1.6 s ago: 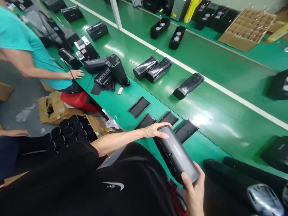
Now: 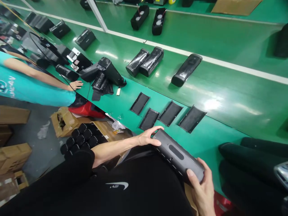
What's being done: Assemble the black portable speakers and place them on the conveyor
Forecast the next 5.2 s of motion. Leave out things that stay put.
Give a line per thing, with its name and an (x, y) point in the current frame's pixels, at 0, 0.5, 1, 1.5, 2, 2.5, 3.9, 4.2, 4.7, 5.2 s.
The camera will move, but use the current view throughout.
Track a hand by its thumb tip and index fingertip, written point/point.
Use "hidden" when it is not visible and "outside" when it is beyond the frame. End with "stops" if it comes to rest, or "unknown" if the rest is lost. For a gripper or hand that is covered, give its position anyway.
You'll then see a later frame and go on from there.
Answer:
black portable speaker: (177, 156) (177, 152) (180, 146) (183, 144) (183, 140) (186, 135) (181, 132) (181, 127) (181, 125) (178, 125)
left hand: (161, 146)/(164, 131) (162, 141)/(163, 130) (165, 136)/(166, 122) (166, 131)/(168, 120) (167, 125)/(168, 117) (168, 127)/(168, 111) (167, 116)/(169, 108) (170, 116)/(169, 105) (172, 109)/(171, 105) (180, 109)/(177, 106)
right hand: (190, 170)/(198, 160) (187, 164)/(197, 154) (194, 155)/(200, 146) (196, 155)/(206, 144) (195, 150)/(207, 140) (196, 149)/(208, 137) (191, 146)/(202, 138) (194, 139)/(192, 133) (183, 141)/(199, 133) (189, 141)/(182, 137)

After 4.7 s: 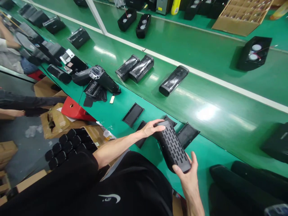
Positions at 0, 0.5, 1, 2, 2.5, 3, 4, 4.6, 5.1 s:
black portable speaker: (173, 147) (170, 147) (168, 153) (226, 107) (220, 112) stops
black curved grille panel: (188, 134) (188, 134) (188, 134) (188, 134) (188, 134) (185, 136) (167, 157) stops
left hand: (165, 128)/(164, 121) (173, 129)/(171, 123) (173, 139)/(172, 124) (150, 118)/(149, 118) unknown
right hand: (173, 164)/(191, 153) (180, 164)/(173, 157) (168, 167)/(176, 152) (211, 113)/(239, 118) (179, 127)/(183, 127) (186, 141)/(190, 145) (186, 164)/(183, 160) (182, 166)/(185, 168) (180, 165)/(182, 166)

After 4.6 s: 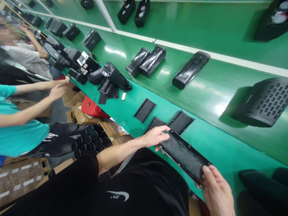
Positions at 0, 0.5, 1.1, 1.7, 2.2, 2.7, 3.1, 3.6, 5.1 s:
black portable speaker: (191, 70) (191, 70) (191, 70) (191, 70) (191, 70) (191, 70) (191, 70) (191, 70) (273, 107)
black curved grille panel: (185, 156) (183, 156) (182, 156) (183, 154) (182, 154) (181, 153) (181, 152) (182, 148) (136, 118)
left hand: (171, 137)/(171, 133) (178, 145)/(169, 135) (179, 141)/(172, 134) (175, 137)/(173, 135) (168, 137)/(172, 134) (169, 136)/(170, 132) (170, 135)/(170, 132) (170, 130)/(170, 127) (140, 113)/(165, 110)
right hand: (202, 165)/(206, 169) (200, 164)/(202, 167) (198, 164)/(201, 166) (198, 161)/(201, 165) (200, 160)/(203, 166) (198, 161)/(201, 164) (198, 159)/(201, 165) (201, 157)/(204, 161) (266, 123)/(241, 106)

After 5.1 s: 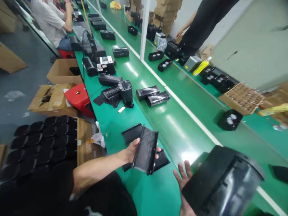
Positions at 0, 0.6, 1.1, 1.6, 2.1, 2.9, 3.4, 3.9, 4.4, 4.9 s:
black portable speaker: (224, 183) (191, 192) (160, 200) (160, 201) (160, 189) outside (148, 209) outside outside outside
black curved grille panel: (145, 150) (141, 174) (142, 194) (142, 197) (145, 192) hidden hidden outside outside outside
left hand: (140, 140)/(158, 147) (140, 152)/(160, 165) (152, 185)/(164, 170) (155, 187)/(166, 174) (158, 179)/(161, 170) (145, 186)/(157, 165) (142, 184)/(150, 165) (148, 191)/(156, 180) (129, 208)/(143, 177) (131, 198)/(142, 174)

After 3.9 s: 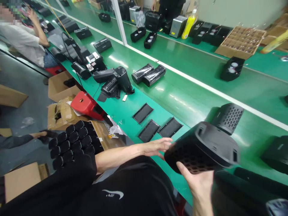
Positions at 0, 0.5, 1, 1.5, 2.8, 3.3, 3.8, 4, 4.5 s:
black portable speaker: (202, 149) (174, 170) (171, 166) (169, 163) (155, 138) (174, 83) stops
black curved grille panel: (198, 164) (184, 166) (173, 167) (164, 168) (155, 138) (175, 81) (178, 82) stops
black curved grille panel: (170, 128) (170, 128) (170, 128) (170, 128) (170, 128) (170, 128) (168, 126) (172, 126) (149, 115)
left hand: (168, 144)/(174, 138) (158, 160)/(162, 139) (157, 155)/(160, 139) (160, 145)/(159, 139) (144, 122)/(144, 114) (131, 123)/(132, 124) (142, 115)/(142, 117) (154, 116)/(154, 117) (146, 106)/(149, 107)
right hand: (176, 160)/(199, 146) (179, 186)/(192, 169) (182, 181)/(188, 172) (182, 171)/(182, 167) unknown

